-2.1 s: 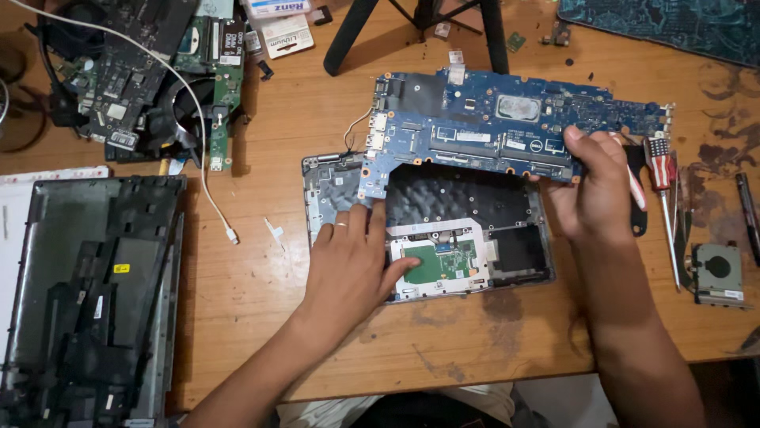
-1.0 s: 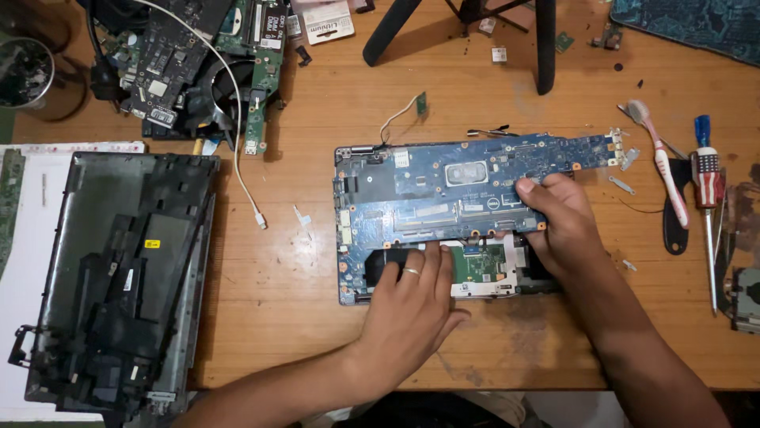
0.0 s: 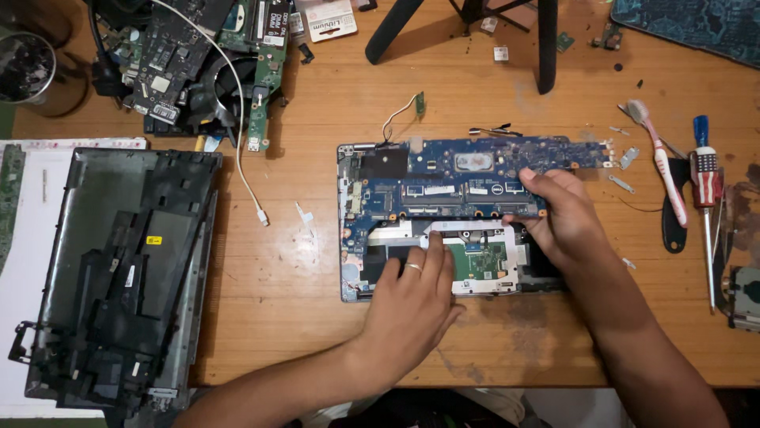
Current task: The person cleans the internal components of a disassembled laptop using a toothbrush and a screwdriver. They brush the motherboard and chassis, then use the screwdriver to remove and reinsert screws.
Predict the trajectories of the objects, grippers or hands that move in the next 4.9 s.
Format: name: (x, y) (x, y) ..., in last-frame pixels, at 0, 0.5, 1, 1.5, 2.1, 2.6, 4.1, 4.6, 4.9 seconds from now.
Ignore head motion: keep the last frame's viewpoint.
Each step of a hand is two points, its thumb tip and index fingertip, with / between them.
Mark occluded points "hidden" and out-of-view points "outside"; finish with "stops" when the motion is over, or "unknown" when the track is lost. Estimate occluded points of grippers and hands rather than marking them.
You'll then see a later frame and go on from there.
left hand: (460, 314)/(444, 250) (459, 313)/(438, 253) (461, 312)/(437, 257) (460, 310)/(437, 255) (460, 315)/(436, 257) (461, 314)/(438, 257) (413, 226)/(411, 165) (411, 222)/(403, 168) (409, 227)/(402, 167)
right hand: (528, 173)/(517, 185) (519, 170)/(507, 177) (516, 167)/(506, 177) (515, 170)/(502, 178) (513, 169)/(503, 179) (507, 167)/(494, 179) (499, 172)/(491, 180) (510, 172)/(513, 196) (507, 186)/(511, 195)

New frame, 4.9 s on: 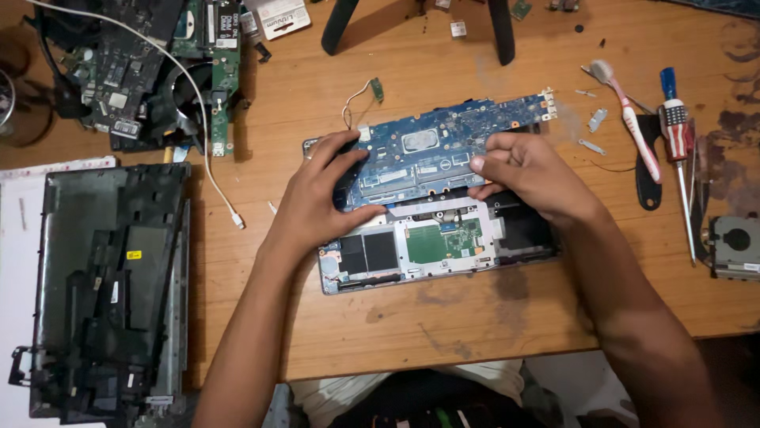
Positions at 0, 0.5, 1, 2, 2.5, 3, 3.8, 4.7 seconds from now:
left hand: (380, 213)/(365, 154) (355, 183)/(352, 157) (382, 249)/(409, 209) (400, 234)/(392, 221) (401, 234)/(393, 224) (407, 234)/(397, 219) (408, 228)/(391, 182) (370, 199)/(338, 140)
right hand: (473, 161)/(478, 170) (474, 165)/(483, 172) (472, 167)/(484, 175) (467, 168)/(493, 187) (461, 174)/(491, 176) (527, 123)/(539, 133) (537, 126)/(552, 132) (514, 129)/(526, 109)

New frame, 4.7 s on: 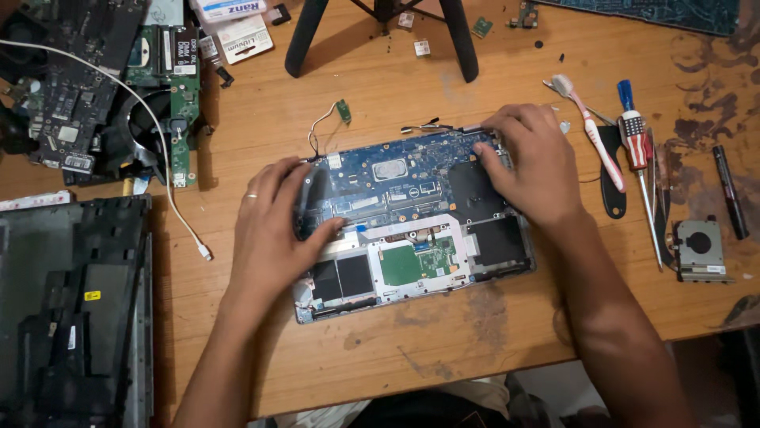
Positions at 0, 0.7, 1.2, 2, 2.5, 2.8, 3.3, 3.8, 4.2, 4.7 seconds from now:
small red screwdriver: hidden hidden hidden hidden hidden hidden (641, 126) (642, 125) (641, 118) (727, 67)
screwdriver with stars-and-stripes handle: (636, 157) (636, 157) (636, 157) (636, 157) (636, 157) (647, 141) (676, 119) stops
left hand: (342, 223)/(306, 166) (309, 202)/(276, 163) (288, 187)/(262, 214) (287, 190)/(270, 207) stops
right hand: (479, 148)/(489, 128) (469, 158)/(475, 142) (484, 142)/(500, 140) (653, 103)/(660, 100) (690, 114)/(696, 108) (627, 145)/(651, 136) (660, 125)/(686, 117) (654, 128)/(684, 93) (644, 120)/(657, 110) (716, 83)/(728, 71)

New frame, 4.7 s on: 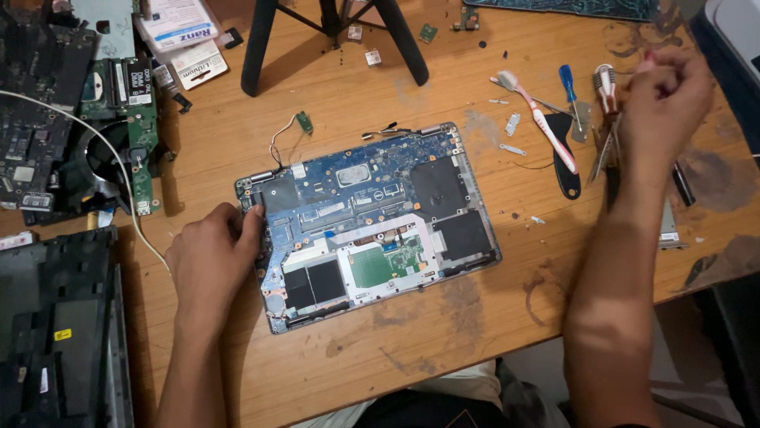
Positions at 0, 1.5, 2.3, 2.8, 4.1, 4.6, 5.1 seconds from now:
small red screwdriver: (650, 58) (534, 75) (480, 116) (477, 122) (467, 132) (471, 127) (452, 109)
left hand: (257, 208)/(239, 229) (258, 203)/(237, 223) (413, 169)/(418, 151) (412, 155)/(423, 152) (406, 158)/(405, 148) (395, 171)/(386, 141) (411, 203)/(401, 169)
right hand: (643, 74)/(651, 62) (531, 68)/(527, 72) (495, 108)/(483, 110) (489, 114)/(478, 114) (480, 128)/(467, 123) (486, 121)/(473, 119) (447, 105)/(450, 111)

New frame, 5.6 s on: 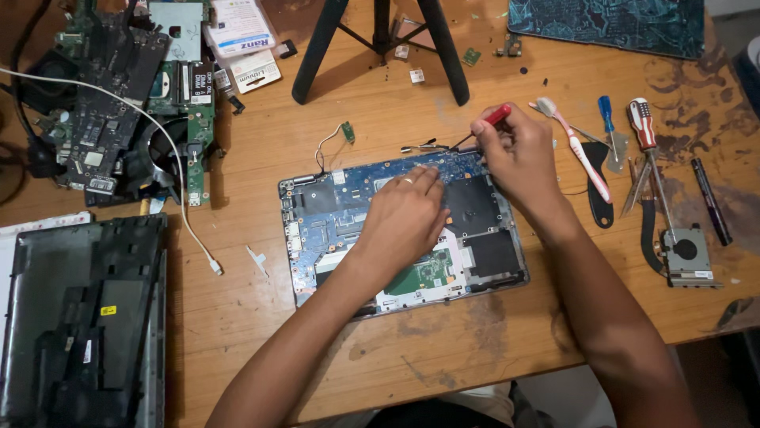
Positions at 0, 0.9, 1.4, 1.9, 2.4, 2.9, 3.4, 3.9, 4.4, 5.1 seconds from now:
small red screwdriver: (486, 124) (463, 127) (465, 127) (468, 127) (470, 128) hidden hidden hidden hidden hidden
left hand: (444, 212)/(437, 183) (444, 214)/(435, 185) (443, 213)/(434, 186) (443, 213)/(434, 187) (474, 235)/(444, 182) (488, 285)/(452, 192) (466, 309)/(458, 204) stops
right hand: (477, 122)/(480, 127) (446, 131)/(463, 118) (437, 125)/(459, 113) (434, 135)/(458, 125) (463, 130)/(476, 117) (459, 136)/(472, 129) (458, 135)/(481, 117) (452, 130)/(473, 121) (453, 134)/(474, 127) (464, 131)/(474, 121)

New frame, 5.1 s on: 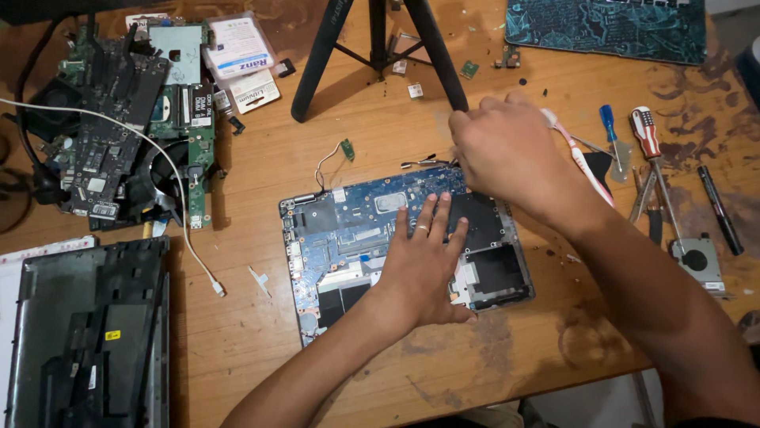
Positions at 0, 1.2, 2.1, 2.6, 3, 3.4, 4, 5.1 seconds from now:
small red screwdriver: hidden (561, 130) (570, 134) (508, 146) (471, 150) (482, 196) (497, 199) (502, 217)
left hand: (469, 325)/(460, 218) (471, 325)/(461, 221) (480, 235)/(465, 206) (467, 236)/(456, 229) (468, 240)/(454, 234) (440, 195)/(448, 194) (442, 209)/(447, 214) (425, 195)/(436, 192)
right hand: (461, 148)/(471, 137) (561, 119)/(557, 124) (583, 120)/(568, 131) (497, 152)/(494, 146) (468, 152)/(466, 148) (457, 198)/(456, 193) (460, 213)/(461, 200) (488, 216)/(491, 199)

